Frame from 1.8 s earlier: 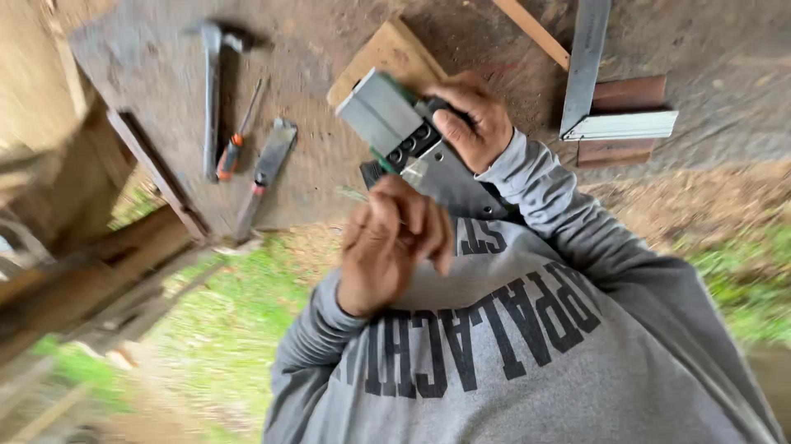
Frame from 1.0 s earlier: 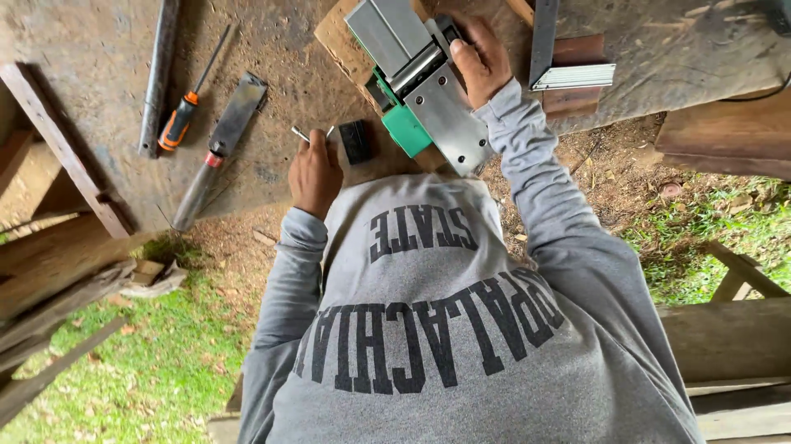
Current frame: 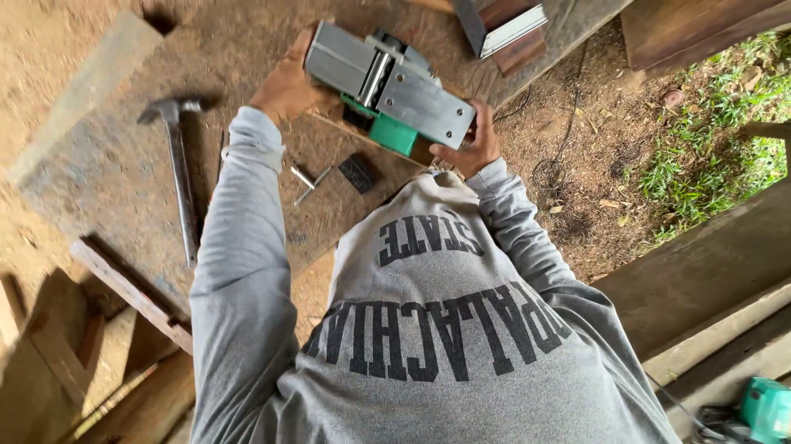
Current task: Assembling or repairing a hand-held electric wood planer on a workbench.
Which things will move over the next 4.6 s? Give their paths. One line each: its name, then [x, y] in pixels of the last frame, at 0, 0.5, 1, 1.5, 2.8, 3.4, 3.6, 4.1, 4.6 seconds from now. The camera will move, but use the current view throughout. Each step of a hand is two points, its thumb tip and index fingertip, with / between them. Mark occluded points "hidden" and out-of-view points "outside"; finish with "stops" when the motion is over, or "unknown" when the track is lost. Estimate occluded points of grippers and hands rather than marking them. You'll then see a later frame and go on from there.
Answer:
green and silver electric planer: [388, 91] [412, 72] [490, 127] [488, 152] [490, 160] stops
left hand: [339, 103]/[324, 23] [356, 100]/[311, 8] [459, 186]/[469, 106] [450, 145]/[484, 89] [448, 122]/[485, 102] [443, 121]/[484, 99] [445, 120]/[489, 97] [448, 123]/[485, 101] [441, 129]/[485, 101]
right hand: [431, 150]/[466, 103] [498, 97]/[507, 46] [532, 70]/[483, 57] [525, 102]/[481, 82] [527, 114]/[486, 93] stops

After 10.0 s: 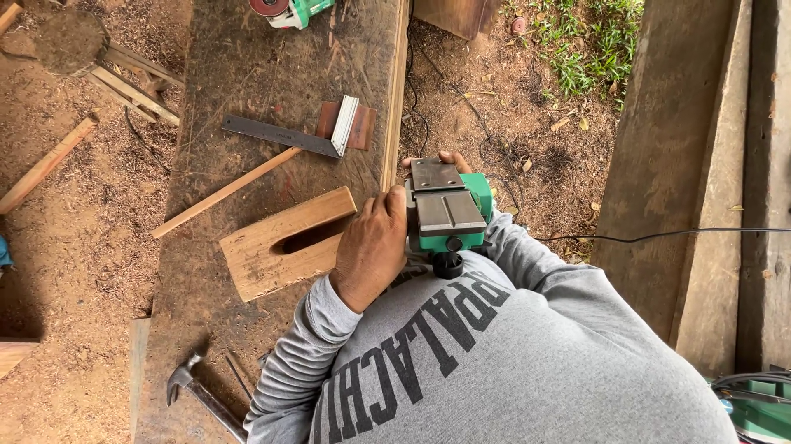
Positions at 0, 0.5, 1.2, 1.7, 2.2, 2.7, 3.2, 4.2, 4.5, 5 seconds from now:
green and silver electric planer: [446, 210] [446, 211] [446, 211] [447, 211] [446, 210] [448, 210] [449, 210] [449, 210] [451, 209] [435, 191]
left hand: [393, 233]/[396, 198] [398, 238]/[397, 196] [394, 240]/[396, 193] [393, 239]/[396, 195] [393, 238]/[396, 191] [397, 238]/[398, 190] [397, 237]/[399, 195] [398, 235]/[399, 194] [400, 232]/[402, 196] [422, 275]/[375, 210]
right hand: [446, 153]/[408, 162] [446, 154]/[406, 164] [446, 154]/[406, 164] [446, 154]/[406, 164] [446, 152]/[407, 163] [448, 153]/[409, 162] [448, 152]/[409, 162] [451, 152]/[410, 164] [450, 152]/[410, 162] [450, 135]/[415, 142]

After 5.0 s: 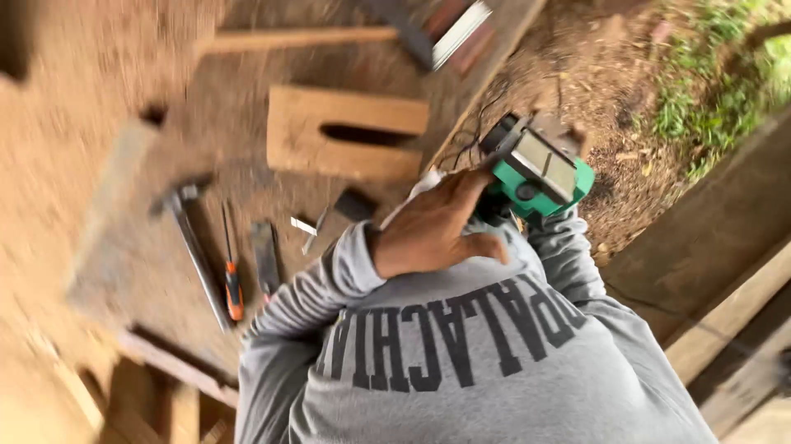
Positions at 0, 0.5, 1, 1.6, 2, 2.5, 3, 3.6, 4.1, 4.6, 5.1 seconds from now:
green and silver electric planer: [536, 170] [424, 175] [423, 172] [416, 171] [400, 178] [393, 179] [401, 172] [398, 165] [401, 164] [409, 161] [399, 140]
metal T-handle socket wrench: [310, 228] [310, 228] [310, 228] [310, 228] [310, 228] [310, 228] [313, 230] [285, 200] [216, 24] outside hidden
small black rectangular block: [355, 205] [355, 205] [355, 205] [355, 205] [355, 205] [368, 240] [398, 241] [398, 241] [398, 241] hidden hidden
left hand: [503, 252]/[484, 161] [315, 187]/[337, 157] [328, 158]/[333, 150] [349, 157]/[338, 162] [397, 246]/[379, 250] [413, 243]/[395, 258] [384, 266]/[367, 262] [356, 272]/[358, 271] [372, 209]/[388, 206] [384, 162]/[387, 160] [393, 160]/[396, 148]
right hand: [565, 118]/[520, 106] [496, 204]/[519, 127] [482, 220]/[504, 149] [477, 216]/[493, 151] [429, 135]/[410, 115] [387, 140]/[374, 136] [391, 132]/[380, 131] [388, 125]/[375, 125] [389, 127]/[380, 123] [388, 130]/[377, 127] [405, 92]/[369, 103]

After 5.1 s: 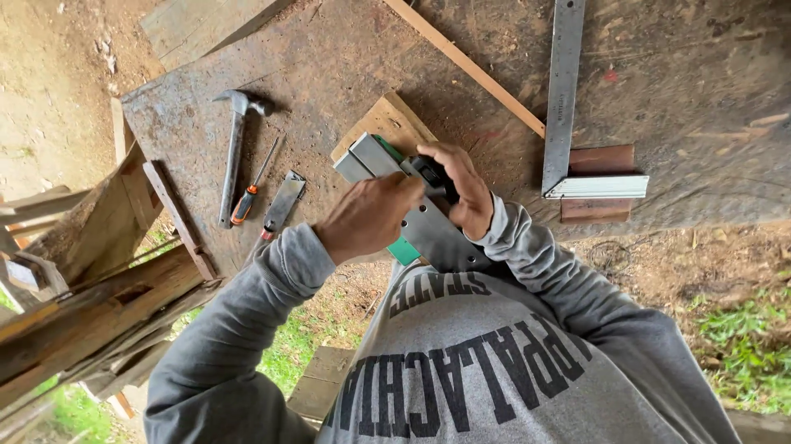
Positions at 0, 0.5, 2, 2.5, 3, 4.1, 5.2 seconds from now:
green and silver electric planer: [418, 207] [414, 204] [406, 203] [405, 203] [410, 191] [419, 198] [419, 194]
metal T-handle socket wrench: hidden hidden [388, 208] [380, 163] [397, 154] [413, 161] [409, 183]
left hand: [401, 206]/[412, 200] [428, 209]/[424, 205] [391, 188]/[381, 152] [397, 182]/[389, 138] [411, 181]/[379, 190] [393, 181]/[407, 155] [391, 186]/[394, 174]
right hand: [458, 192]/[429, 141] [443, 200]/[418, 143] [400, 198]/[397, 188] [394, 190]/[395, 177] [407, 178]/[400, 169] [401, 187]/[409, 172] [417, 176]/[401, 148]

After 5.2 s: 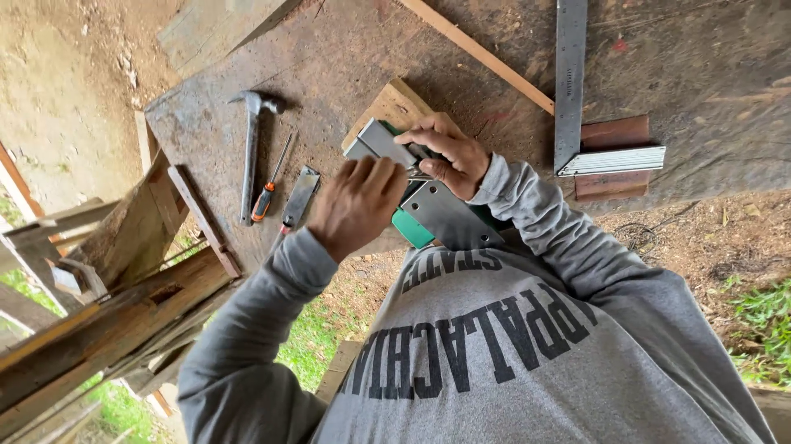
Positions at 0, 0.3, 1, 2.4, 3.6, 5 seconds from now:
metal T-handle socket wrench: [413, 180] [400, 184] [410, 192] [414, 193] [395, 165] [393, 164]
left hand: [393, 184]/[394, 173] [375, 202]/[382, 187] [387, 200]/[390, 188] [399, 193]/[388, 182] [394, 186]/[401, 167] [396, 187]/[378, 198]
right hand: [418, 172]/[399, 146] [425, 151]/[409, 135] [429, 151]/[411, 134] [406, 188]/[402, 176] [410, 188]/[405, 172] [416, 157]/[404, 152]

